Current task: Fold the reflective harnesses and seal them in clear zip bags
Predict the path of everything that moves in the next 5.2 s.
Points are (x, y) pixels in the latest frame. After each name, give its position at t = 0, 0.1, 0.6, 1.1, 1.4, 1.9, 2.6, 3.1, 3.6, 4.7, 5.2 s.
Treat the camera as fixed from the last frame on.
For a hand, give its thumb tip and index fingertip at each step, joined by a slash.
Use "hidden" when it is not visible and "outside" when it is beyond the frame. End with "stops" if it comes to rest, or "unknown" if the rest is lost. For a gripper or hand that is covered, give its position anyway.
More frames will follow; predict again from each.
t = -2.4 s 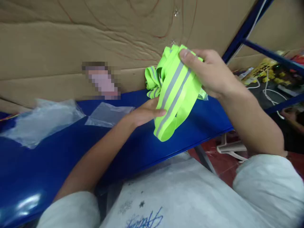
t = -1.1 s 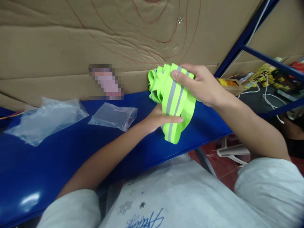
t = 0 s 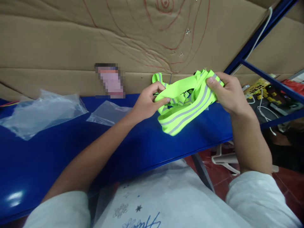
neon yellow reflective harness: (186, 103) (184, 96) (185, 99) (184, 108) (185, 111) (180, 102) (173, 114) (170, 114) stops
left hand: (173, 100)/(163, 97) (165, 90)/(157, 90) (168, 106)/(170, 90) (174, 105)/(172, 94) (173, 111)/(171, 107) (177, 107)/(171, 91) (182, 126)/(184, 109) (178, 126)/(181, 115) (179, 128)/(180, 116) (172, 123)/(173, 119) (175, 123)/(172, 121)
right hand: (207, 79)/(205, 87) (204, 82)/(200, 87) (199, 80)/(195, 86) (189, 95)/(187, 93) (193, 88)/(187, 93) (184, 90)/(181, 82) (176, 88)/(174, 99) (178, 92)/(174, 90) (162, 110)/(169, 93) (174, 96)/(168, 103) (172, 96)/(168, 101)

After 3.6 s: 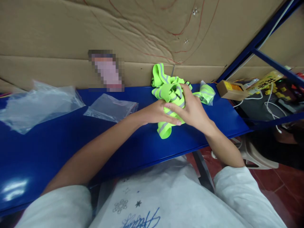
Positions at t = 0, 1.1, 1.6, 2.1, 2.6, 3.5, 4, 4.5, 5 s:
neon yellow reflective harness: (171, 108) (172, 107) (171, 108) (168, 108) (171, 104) (166, 98) (170, 99) (171, 95) (158, 113)
clear zip bag: (111, 108) (111, 108) (111, 108) (111, 108) (111, 108) (111, 108) (111, 108) (123, 114) (122, 111)
left hand: (181, 125)/(182, 112) (173, 120)/(174, 115) (177, 119)/(174, 117) (177, 114)/(174, 116) (178, 110)/(174, 108) (170, 104)/(165, 103) (174, 113)/(162, 116) (141, 108)/(128, 91) (129, 125)/(134, 98)
right hand: (163, 105)/(171, 87) (177, 90)/(170, 97) (175, 90)/(169, 95) (163, 105)/(164, 95) (169, 98)/(164, 94) (166, 97)/(163, 94) (168, 99)/(164, 97) (166, 101)/(166, 95) (157, 117)/(153, 113)

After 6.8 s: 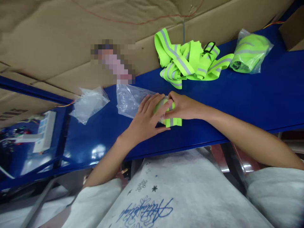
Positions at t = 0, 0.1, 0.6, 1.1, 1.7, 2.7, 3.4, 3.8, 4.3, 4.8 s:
neon yellow reflective harness: (167, 112) (166, 110) (153, 107) (127, 118) (134, 130) (151, 135) (156, 132) stops
clear zip bag: (139, 103) (134, 104) (123, 108) (126, 121) (128, 130) (145, 137) (148, 136) stops
left hand: (169, 130)/(171, 101) (165, 127)/(161, 93) (163, 120)/(153, 93) (168, 119)/(157, 91) (145, 112)/(146, 107) (159, 111)/(155, 110) (153, 106)/(157, 105) stops
right hand: (162, 118)/(166, 105) (161, 115)/(166, 103) (151, 116)/(160, 98) (148, 107)/(147, 119) (150, 128)/(149, 120) (153, 113)/(155, 107) (156, 109)/(158, 104) (158, 110)/(162, 110) (158, 110)/(162, 107) (155, 112)/(163, 110)

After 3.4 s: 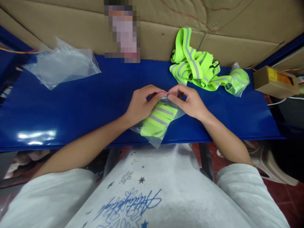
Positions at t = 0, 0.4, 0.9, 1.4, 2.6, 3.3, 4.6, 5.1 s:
right hand: (167, 98)/(168, 94) (167, 99)/(169, 101) (167, 100)/(168, 99) (166, 101)/(170, 102) (165, 104)/(173, 105) (165, 104)/(169, 104) (171, 97)/(171, 98) (171, 94)/(172, 96)

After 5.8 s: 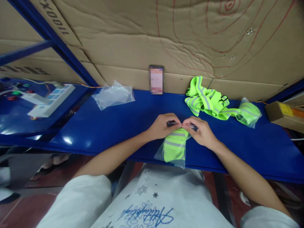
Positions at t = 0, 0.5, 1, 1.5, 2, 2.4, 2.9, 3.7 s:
neon yellow reflective harness: (175, 145) (175, 140) (177, 136) (176, 132) (176, 129) (178, 129) (178, 126) (185, 121)
clear zip bag: (174, 144) (174, 140) (176, 135) (175, 131) (175, 127) (177, 126) (176, 125) (186, 120)
clear zip bag: hidden hidden hidden hidden hidden hidden (119, 97) (129, 108)
left hand: (183, 126)/(181, 126) (175, 121)/(178, 121) (174, 115)/(180, 110) (168, 113)/(177, 106) (171, 107)/(170, 108) (173, 106)/(171, 110) (137, 105)/(130, 92) (149, 114)/(145, 103)
right hand: (182, 126)/(182, 127) (188, 123)/(185, 122) (193, 120)/(188, 119) (191, 119)/(188, 117) (195, 114)/(192, 113) (192, 117)/(191, 113) (184, 123)/(187, 111) (199, 112)/(199, 103)

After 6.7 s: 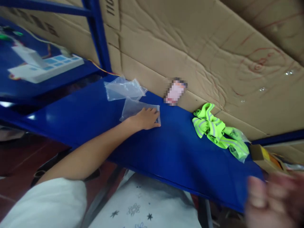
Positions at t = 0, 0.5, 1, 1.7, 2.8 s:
clear zip bag: (139, 113) (146, 111) (150, 111) (171, 113) (171, 113)
left hand: (159, 124)/(158, 114) (160, 124)/(159, 112) (158, 123)/(158, 111) (168, 125)/(167, 117) (178, 130)/(177, 120)

